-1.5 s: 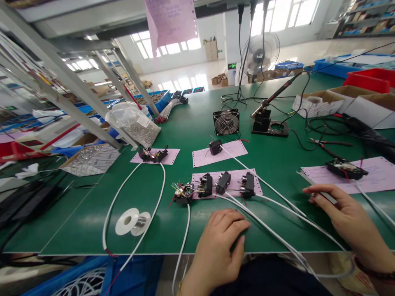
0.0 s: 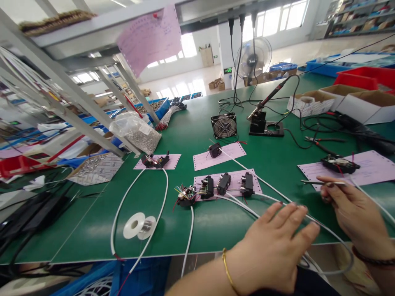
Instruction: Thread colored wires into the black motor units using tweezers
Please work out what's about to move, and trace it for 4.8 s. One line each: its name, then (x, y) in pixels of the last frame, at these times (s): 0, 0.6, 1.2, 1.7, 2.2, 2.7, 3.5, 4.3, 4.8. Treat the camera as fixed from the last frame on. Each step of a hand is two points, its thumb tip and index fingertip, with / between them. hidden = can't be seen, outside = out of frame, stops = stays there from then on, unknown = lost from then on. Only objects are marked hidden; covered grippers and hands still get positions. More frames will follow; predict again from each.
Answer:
black motor unit with colored wires: (186, 196) (186, 196) (186, 196) (187, 198) (181, 190) (188, 187) stops
black motor unit with white cable: (207, 187) (205, 186) (204, 184) (204, 184) (204, 184) (204, 184) (203, 182) stops
black motor unit with white cable: (247, 184) (250, 186) (248, 191) (248, 191) (248, 191) (248, 191) (238, 186) stops
left hand: (300, 263)/(314, 226) (257, 244)/(259, 245) (226, 249)/(245, 240) (187, 205)/(181, 184) (184, 194)/(181, 182) (183, 189)/(175, 168) (230, 190)/(242, 178) (276, 295)/(275, 278) (195, 288)/(200, 283)

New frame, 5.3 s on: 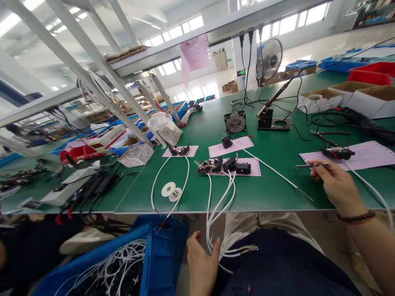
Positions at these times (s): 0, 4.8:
black motor unit with white cable: (173, 150) (199, 156)
black motor unit with white cable: (184, 150) (210, 154)
left hand: (213, 237)/(203, 232) (202, 158)/(201, 155)

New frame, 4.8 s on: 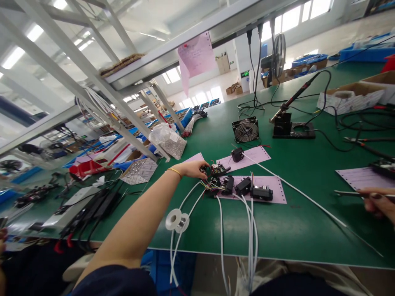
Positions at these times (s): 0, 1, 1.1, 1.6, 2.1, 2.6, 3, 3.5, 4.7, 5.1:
metal tweezers: hidden (359, 193) (364, 193) (369, 190) (368, 191) (378, 189) outside hidden hidden hidden
black motor unit with white cable: (238, 155) (238, 155) (238, 155) (238, 155) (238, 155) (240, 154) (240, 161) (244, 162) stops
black motor unit with red wires: (386, 169) (386, 169) (386, 169) (386, 169) (386, 169) (386, 169) (386, 169) outside (263, 169) (263, 169)
white solder wire spool: (178, 220) (181, 219) (167, 213) (156, 212) stops
pink paper slip: (193, 160) (193, 160) (193, 160) (193, 160) (193, 160) (193, 160) (193, 160) (193, 160) hidden (206, 117)
left hand: (210, 173)/(209, 169) (177, 212)/(180, 205) (166, 207)/(167, 200) (189, 199)/(182, 188) (207, 184)/(205, 172) (246, 154)/(243, 149) (240, 162)/(246, 156) (255, 204)/(266, 195) unknown

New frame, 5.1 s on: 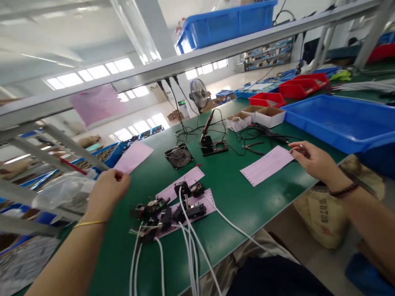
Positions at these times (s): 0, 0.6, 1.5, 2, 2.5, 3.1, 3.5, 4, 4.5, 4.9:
pink paper slip: (131, 160) (275, 155) (257, 168) (284, 153) (257, 167) (269, 169) (263, 173) (256, 177) (265, 175) hidden
pink paper slip: (181, 184) (181, 184) hidden hidden hidden (179, 187) (179, 189) (168, 170) (256, 163) (265, 169)
left hand: (126, 175)/(130, 181) (280, 177)/(275, 167) (242, 181)/(250, 174) (338, 159)/(334, 148) (269, 175)/(266, 167) (262, 189)/(261, 176) (264, 188)/(261, 171) (263, 189)/(261, 181) (279, 194)/(286, 188) (268, 190)/(264, 179)
right hand: (290, 154)/(287, 149) (313, 160)/(308, 157) (269, 150)/(270, 146) (288, 154)/(285, 145) (259, 152)/(260, 150) (194, 176)/(194, 172) (189, 180)/(190, 176) (183, 158)/(183, 153) (259, 158)/(264, 158) (271, 154)/(272, 151)

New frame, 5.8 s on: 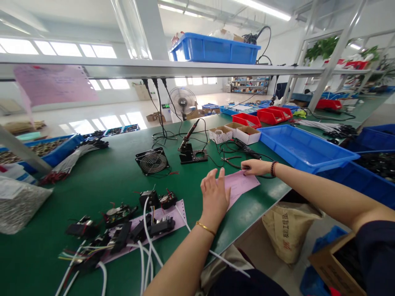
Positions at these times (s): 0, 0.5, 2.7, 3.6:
pink paper slip: (238, 185) (228, 171) (219, 180) hidden
pink paper slip: (147, 231) (147, 231) (146, 241) (215, 182)
left hand: (225, 187)/(223, 170) (214, 175)/(212, 175) (181, 222)/(177, 219) (171, 220)/(172, 215)
right hand: (239, 174)/(242, 172) (244, 166)/(245, 163) (174, 214)/(179, 210) (227, 168)/(230, 169)

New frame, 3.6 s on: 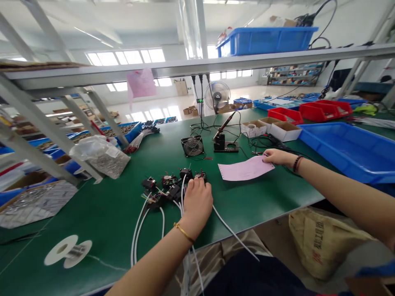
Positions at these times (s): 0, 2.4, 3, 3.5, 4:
pink paper slip: (246, 169) (244, 167) (246, 169) (243, 159) (242, 161)
left hand: (207, 191)/(207, 188) (224, 165)/(219, 161) (232, 165)/(231, 168) (226, 157)/(224, 158) (226, 160)/(224, 161)

